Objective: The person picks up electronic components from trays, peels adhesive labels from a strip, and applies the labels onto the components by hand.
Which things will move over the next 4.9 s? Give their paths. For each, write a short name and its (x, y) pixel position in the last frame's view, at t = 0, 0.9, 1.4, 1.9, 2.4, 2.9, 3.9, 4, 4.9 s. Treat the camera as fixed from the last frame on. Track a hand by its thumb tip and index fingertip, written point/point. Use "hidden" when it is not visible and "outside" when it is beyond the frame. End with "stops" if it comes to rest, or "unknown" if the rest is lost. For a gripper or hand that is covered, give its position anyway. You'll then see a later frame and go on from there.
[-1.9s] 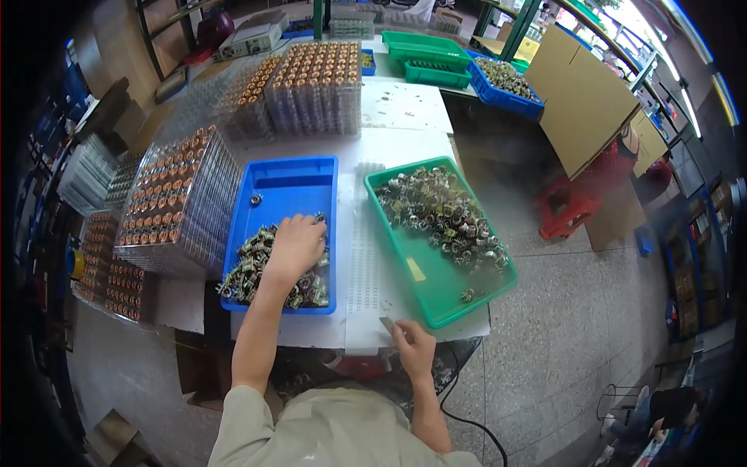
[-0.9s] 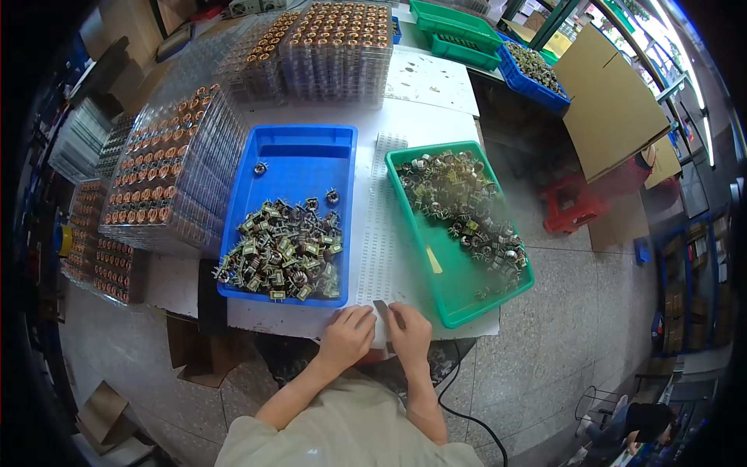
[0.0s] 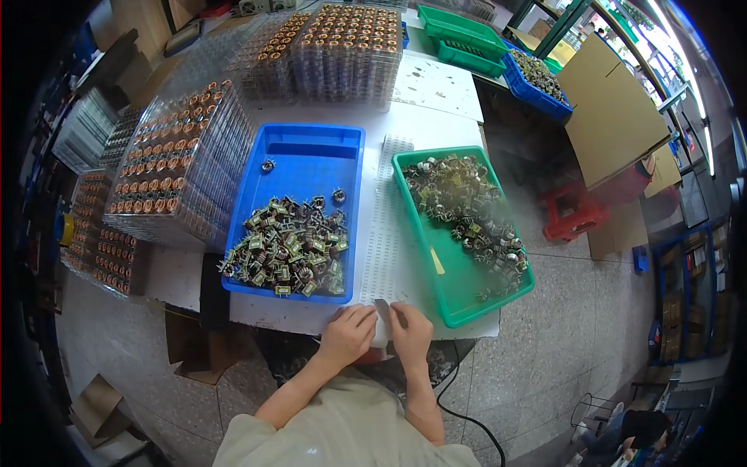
flat metal blade: (383, 307) (385, 307) (384, 306) (385, 308) (384, 308) (392, 307) (397, 305) (395, 307) (391, 357)
left hand: (372, 326)/(374, 317) (373, 325)/(375, 315) (373, 324)/(376, 312) (370, 324)/(373, 313) (370, 323)/(374, 312) (370, 324)/(373, 316) (355, 320)/(358, 318) (356, 321)/(359, 320) (364, 318)/(363, 315)
right hand: (392, 310)/(395, 305) (393, 310)/(396, 305) (392, 310)/(395, 306) (394, 310)/(397, 306) (392, 311)/(395, 306) (400, 311)/(403, 305) (403, 308)/(406, 303) (403, 310)/(405, 305) (402, 362)/(406, 355)

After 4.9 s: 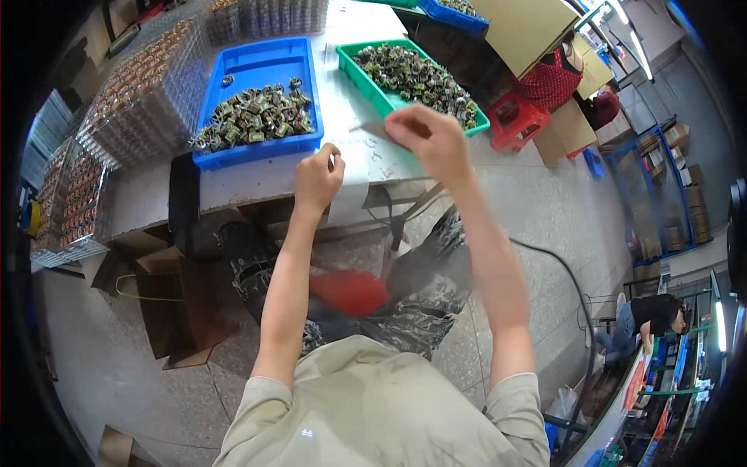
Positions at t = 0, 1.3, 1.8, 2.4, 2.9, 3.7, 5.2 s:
flat metal blade: (376, 128) hidden (431, 125) (405, 135) (437, 112) (448, 96) (362, 163)
left hand: (338, 157)/(337, 157) (324, 152)/(324, 151) (339, 165)/(338, 165) (339, 164)/(339, 164) (373, 147)/(377, 144) (395, 84)/(391, 73) (343, 166)/(341, 155)
right hand: (388, 129)/(389, 123) (472, 131)/(468, 131) (441, 127)/(437, 123) (411, 132)/(411, 125) (444, 110)/(446, 106) (455, 99)/(454, 96) (371, 163)/(369, 157)

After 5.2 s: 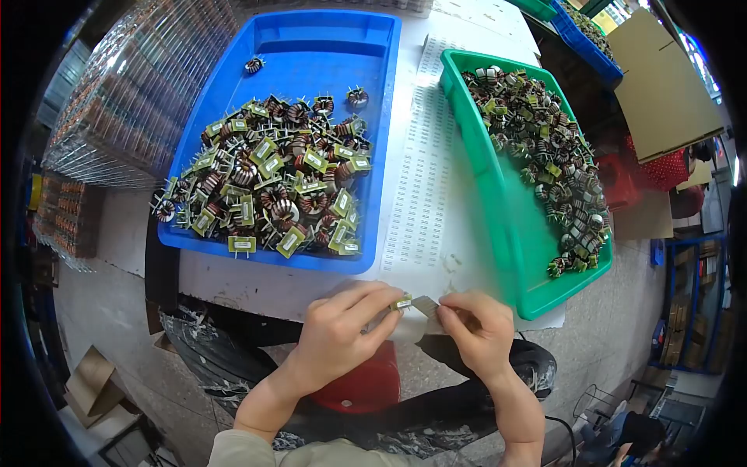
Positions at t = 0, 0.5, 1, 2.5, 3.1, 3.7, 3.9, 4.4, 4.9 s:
flat metal blade: (426, 307) (425, 306) (425, 306) (434, 301) (433, 306) (421, 321) (413, 365) (590, 279) (571, 295)
copper coil component with yellow base: (399, 305) (399, 306) (402, 303) (402, 300) (405, 310) (261, 155) hidden hidden hidden
left hand: (394, 314)/(395, 296) (395, 313)/(396, 296) (394, 313)/(399, 299) (392, 310)/(397, 305) (394, 321)/(397, 320) (287, 158)/(279, 150) (294, 149)/(283, 142) (500, 130)/(497, 107) (481, 105)/(484, 97)
right hand: (440, 311)/(442, 301) (438, 309)/(441, 303) (439, 309)/(441, 302) (448, 308)/(450, 297) (448, 312)/(448, 298) (437, 324)/(437, 314) (434, 363)/(436, 353) (592, 298)/(591, 283) (580, 303)/(578, 287)

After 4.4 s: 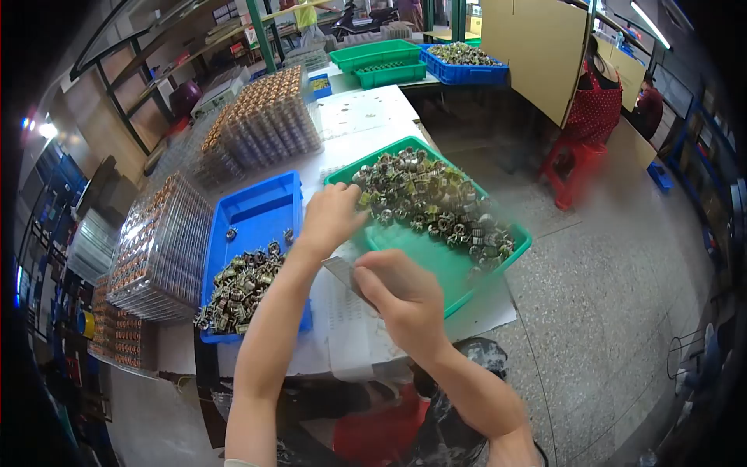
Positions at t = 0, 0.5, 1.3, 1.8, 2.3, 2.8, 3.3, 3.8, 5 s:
flat metal blade: (341, 271) (337, 283) (361, 298) (364, 347) (348, 330) (343, 325) (343, 327) (343, 327) (347, 332)
copper coil component with yellow base: hidden hidden (354, 194) (330, 373) (326, 359) (333, 350) (334, 352) (333, 352) (323, 349)
left hand: (360, 214)/(352, 201) (358, 201)/(359, 194) (347, 187)/(356, 184) (350, 373)/(343, 368) (330, 367)/(327, 349) (334, 355)/(331, 340) (334, 356)/(329, 340) (333, 355)/(329, 340) (327, 354)/(322, 341)
right hand: (354, 279)/(354, 272) (352, 286)/(352, 278) (367, 286)/(365, 278) (371, 344)/(370, 339) (358, 332)/(357, 324) (352, 324)/(352, 319) (351, 326)/(351, 320) (352, 326)/(351, 321) (356, 333)/(357, 327)

